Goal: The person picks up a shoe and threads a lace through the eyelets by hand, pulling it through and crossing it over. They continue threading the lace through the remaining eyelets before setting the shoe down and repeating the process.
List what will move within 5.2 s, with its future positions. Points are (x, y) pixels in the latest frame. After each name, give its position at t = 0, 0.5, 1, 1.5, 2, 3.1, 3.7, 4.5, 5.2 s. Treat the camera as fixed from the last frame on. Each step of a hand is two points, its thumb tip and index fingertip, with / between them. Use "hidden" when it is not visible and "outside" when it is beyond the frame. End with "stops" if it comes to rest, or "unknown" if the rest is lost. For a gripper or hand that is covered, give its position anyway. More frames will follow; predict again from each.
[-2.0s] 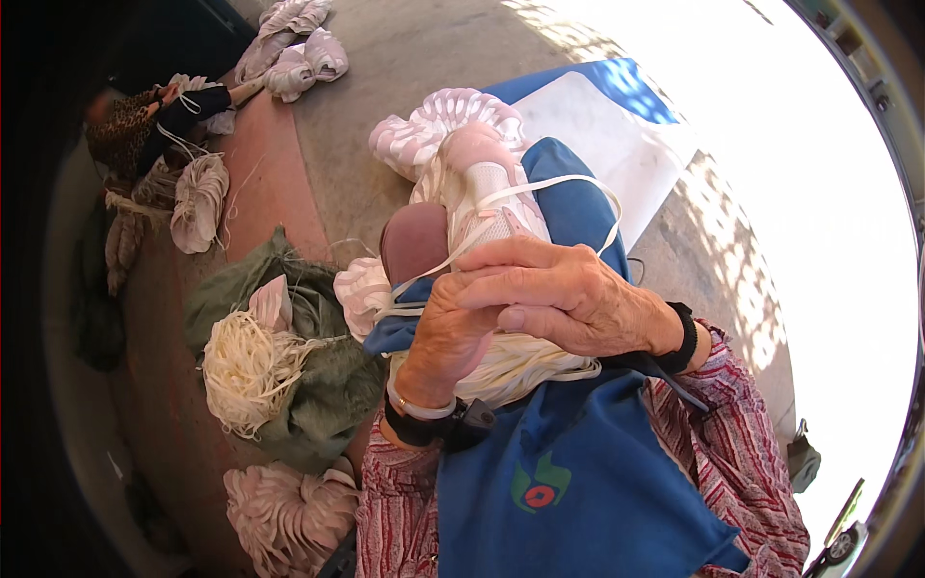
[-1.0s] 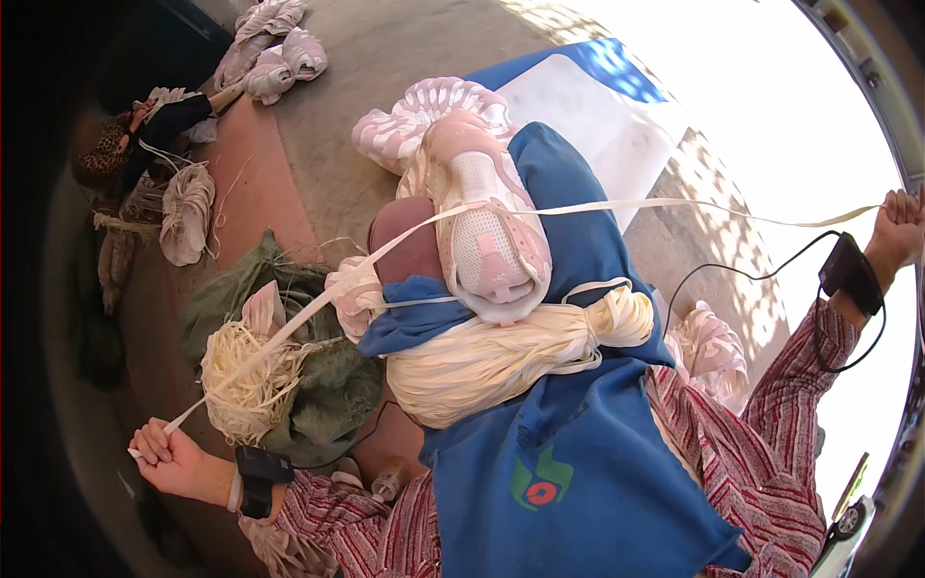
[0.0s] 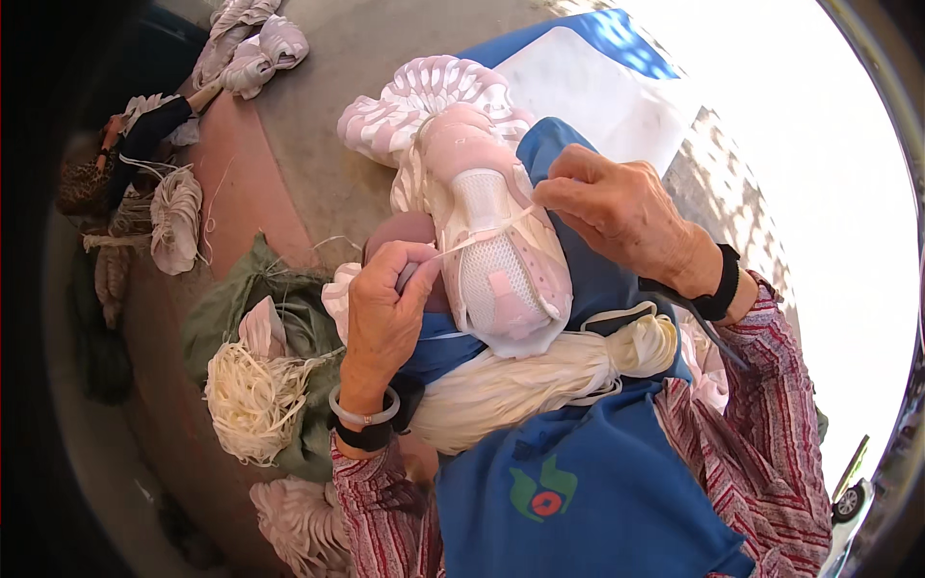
flat white shoelace: (486, 234) (488, 233) (486, 228) (466, 224) (488, 225) (482, 227) (485, 225) (500, 213) (506, 205)
pink and white shoe upper: (488, 241) (488, 241) (488, 241) (489, 243) (494, 241) (488, 242) (491, 241) (511, 227) (511, 221)
left hand: (434, 269)/(431, 258) (379, 276)/(376, 243) (439, 290)/(446, 287) (441, 256)/(441, 246) (436, 235)/(438, 231) (452, 232)/(446, 234) (453, 231)/(436, 222) (507, 236)/(487, 234) (514, 239)/(500, 217)
right hand: (556, 218)/(546, 208) (589, 204)/(592, 204) (550, 241)/(541, 237) (492, 232)/(492, 222) (538, 225)/(541, 220) (521, 225)/(532, 218) (531, 265)/(538, 214) (559, 242)/(527, 216) (562, 253)/(539, 222)

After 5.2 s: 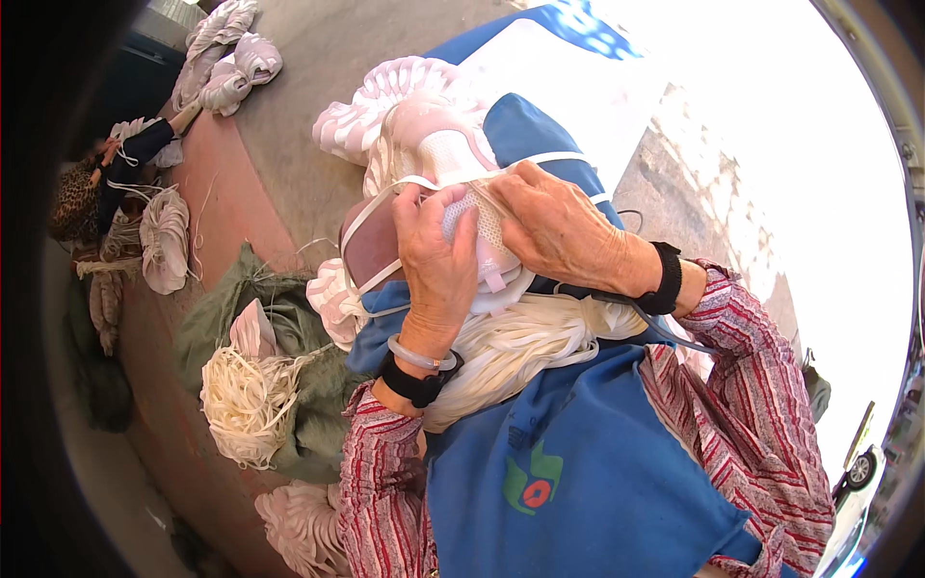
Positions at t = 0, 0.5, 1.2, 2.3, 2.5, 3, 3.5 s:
flat white shoelace: (462, 181) (458, 188) (436, 198) (434, 198) (436, 198) (485, 179) (455, 203)
pink and white shoe upper: (471, 197) (465, 202) (442, 209) (439, 187) (440, 187) (448, 167) (452, 183)
left hand: (474, 212)/(458, 193) (477, 213)/(461, 199) (437, 234)/(417, 198) (428, 230)/(411, 193) (424, 233)/(417, 196) (428, 229)/(428, 204) (471, 277)/(431, 225)
right hand: (521, 222)/(497, 194) (525, 216)/(482, 195) (477, 220)/(459, 207) (444, 220)/(473, 218) (446, 220)/(469, 215) (446, 225)/(455, 216) (475, 256)/(489, 251)

